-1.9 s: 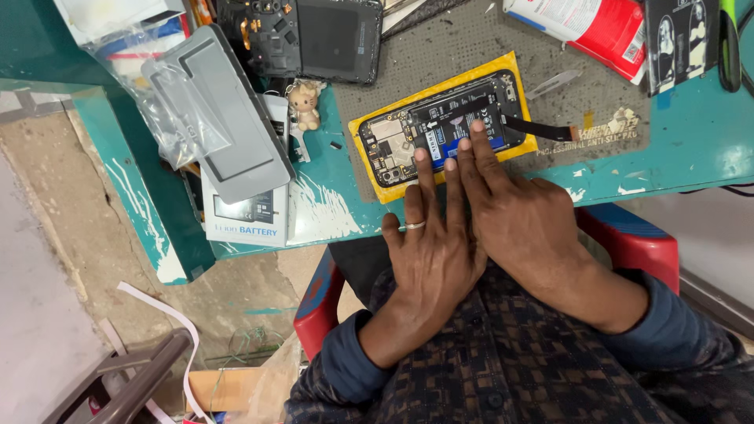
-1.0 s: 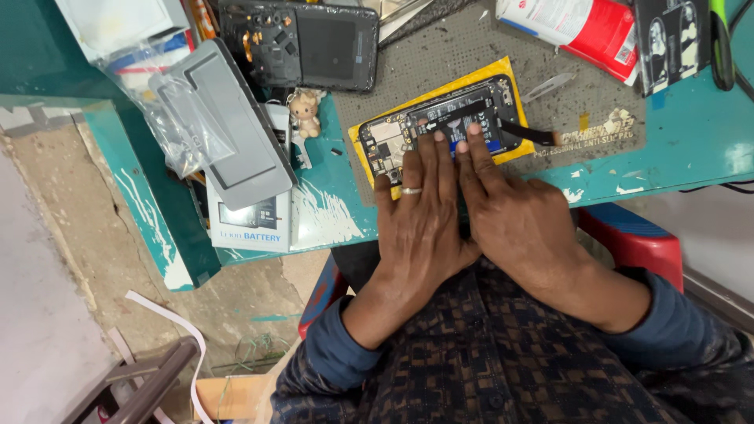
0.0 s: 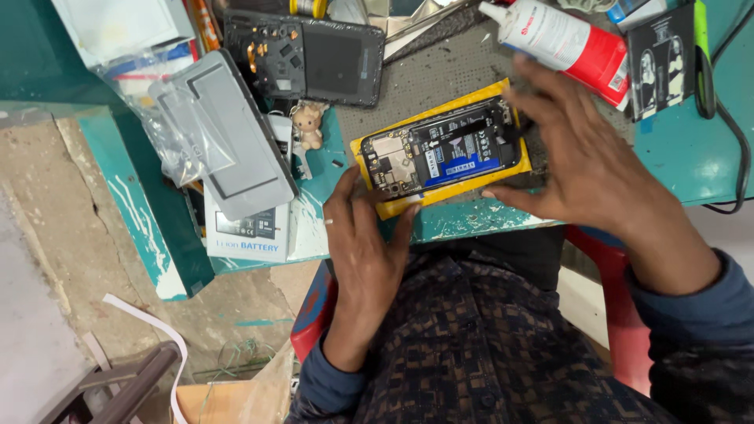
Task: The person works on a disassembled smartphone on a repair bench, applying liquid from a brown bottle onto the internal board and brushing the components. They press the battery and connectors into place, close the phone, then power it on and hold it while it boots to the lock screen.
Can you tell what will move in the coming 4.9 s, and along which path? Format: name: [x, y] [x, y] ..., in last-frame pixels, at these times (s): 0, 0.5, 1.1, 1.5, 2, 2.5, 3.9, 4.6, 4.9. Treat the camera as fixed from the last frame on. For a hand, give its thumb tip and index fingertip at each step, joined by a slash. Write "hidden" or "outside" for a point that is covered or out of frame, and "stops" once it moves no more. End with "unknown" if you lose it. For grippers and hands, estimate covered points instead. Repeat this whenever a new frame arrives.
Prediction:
opened smartphone with blue-labelled battery: [439, 148] [438, 145] [442, 145] [437, 152] [437, 152] [441, 156] [440, 152] [428, 154] [425, 155]
yellow rectangular pad: [441, 151] [437, 148] [440, 149] [434, 154] [434, 155] [439, 158] [438, 154] [428, 155] [425, 156]
left hand: [410, 204]/[378, 186] [412, 205]/[384, 190] [415, 197]/[396, 177] [417, 198]/[393, 167] [500, 232]/[480, 165] [491, 226]/[507, 193] [505, 253]/[468, 174] [460, 262]/[471, 181] [467, 270]/[457, 179]
right hand: [492, 195]/[515, 92] [525, 220]/[604, 112] [496, 192]/[524, 65] [459, 216]/[510, 144] [546, 168]/[512, 141] [533, 175]/[496, 170] [508, 144]/[469, 131] [471, 227]/[496, 161] [464, 225]/[493, 160]

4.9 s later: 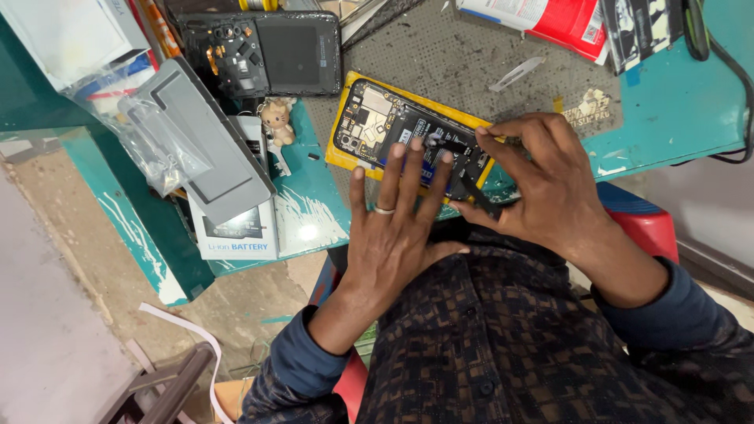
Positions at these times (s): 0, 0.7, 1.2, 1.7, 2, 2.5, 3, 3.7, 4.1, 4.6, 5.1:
opened smartphone with blue-labelled battery: [412, 138] [414, 139] [411, 138] [411, 138] [410, 139] [410, 141] [411, 143] [416, 129] [421, 115] [424, 119] [427, 119]
yellow rectangular pad: [410, 139] [410, 139] [410, 139] [410, 139] [410, 139] [410, 139] [410, 143] [416, 132] [421, 123] stops
left hand: [469, 250]/[447, 158] [455, 232]/[393, 133] [450, 219]/[389, 153] [444, 220]/[446, 180] [440, 219]/[449, 181] [452, 226]/[409, 123] [460, 233]/[416, 116] [413, 193]/[336, 144] [434, 209]/[364, 131] [452, 219]/[370, 132] [459, 211]/[377, 159]
right hand: [459, 205]/[481, 135] [460, 207]/[483, 137] [460, 204]/[483, 134] [463, 203]/[481, 134] [461, 203]/[479, 134] [452, 203]/[476, 136] [457, 206]/[464, 137] [495, 158]/[515, 98] [505, 110]/[525, 53] [504, 114]/[517, 72] [503, 116]/[520, 67]

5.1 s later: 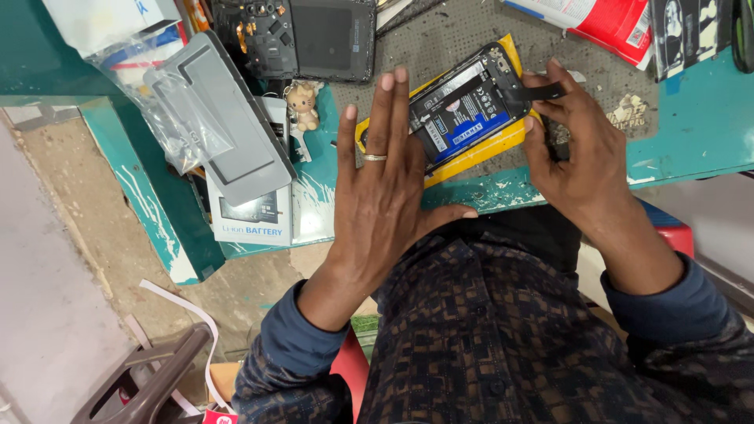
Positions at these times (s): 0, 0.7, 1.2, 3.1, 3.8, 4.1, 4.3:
opened smartphone with blue-labelled battery: [450, 114] [443, 107] [431, 105] [429, 115] stops
yellow rectangular pad: [449, 119] [449, 119] [434, 112] [438, 122] stops
left hand: [475, 210]/[395, 152] [450, 211]/[393, 127] [390, 163]/[349, 108] [515, 69]/[525, 29] stops
right hand: [528, 117]/[551, 67] [519, 110]/[542, 71] [516, 145]/[529, 108] outside outside outside outside

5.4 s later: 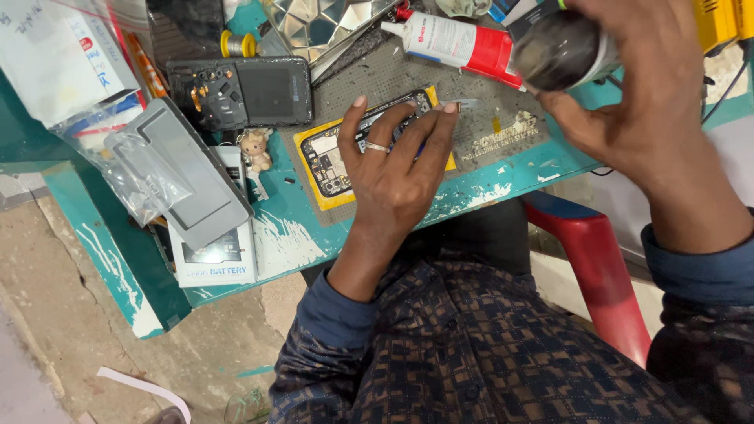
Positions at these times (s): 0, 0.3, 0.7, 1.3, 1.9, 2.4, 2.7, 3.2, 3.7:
brown bottle with label: [571, 49] [572, 67] [555, 76] [554, 78] [551, 75] [530, 201] [452, 195] [453, 189] [455, 189]
left hand: [443, 129]/[448, 105] [451, 132]/[456, 113] [455, 138]/[450, 120] [452, 137]/[452, 120] [453, 136]/[452, 122] [333, 217]/[321, 221] [337, 220]/[324, 222] [350, 222]/[340, 225] [355, 222]/[343, 221]
right hand: [569, 89]/[590, 28] [589, 64]/[562, 59] [547, 84]/[532, 70] [538, 95]/[525, 80] [561, 105]/[549, 87] [489, 232]/[530, 168] [455, 220]/[451, 183] [460, 216]/[440, 178] [462, 214]/[444, 177]

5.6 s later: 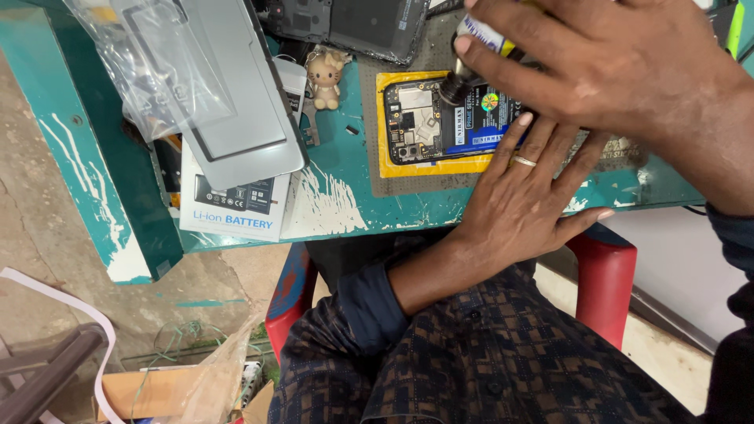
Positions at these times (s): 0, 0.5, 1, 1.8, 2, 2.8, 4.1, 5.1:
yellow rectangular pad: [467, 122] [467, 122] [467, 122] [467, 122] [467, 122] [461, 116] [470, 112] [477, 111]
black and green brush: hidden [720, 40] [720, 40] [599, 204] [449, 257] [525, 205] [503, 185] [511, 208]
left hand: [610, 212]/[602, 129] [516, 230]/[482, 142] [427, 234]/[374, 181] [418, 219]/[394, 158] [473, 277]/[457, 224] [397, 178]/[371, 102] [426, 176]/[378, 103] [432, 180]/[371, 106]

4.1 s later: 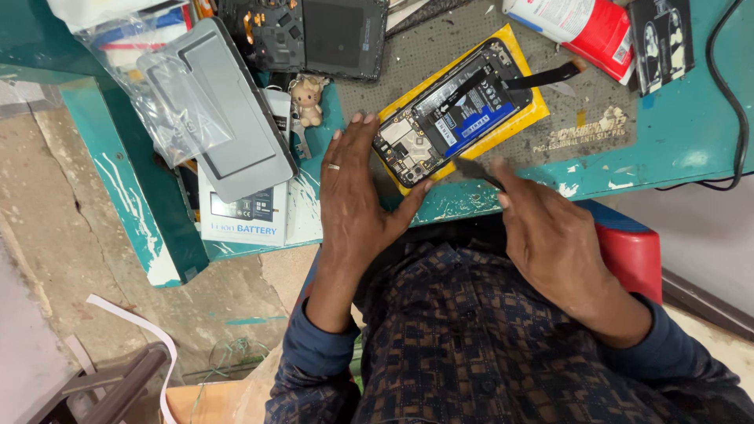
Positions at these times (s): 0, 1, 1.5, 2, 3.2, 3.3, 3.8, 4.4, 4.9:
black and green brush: [497, 181] [506, 202] [467, 166] [482, 186] [497, 201] [514, 200] [476, 180] [482, 193] [490, 196]
right hand: [503, 204]/[496, 165] [514, 230]/[484, 174] [478, 198]/[443, 139] [489, 214]/[456, 152] [508, 236]/[470, 173] [516, 236]/[480, 174] [488, 221]/[454, 159] [491, 229]/[460, 174] [496, 224]/[462, 168]

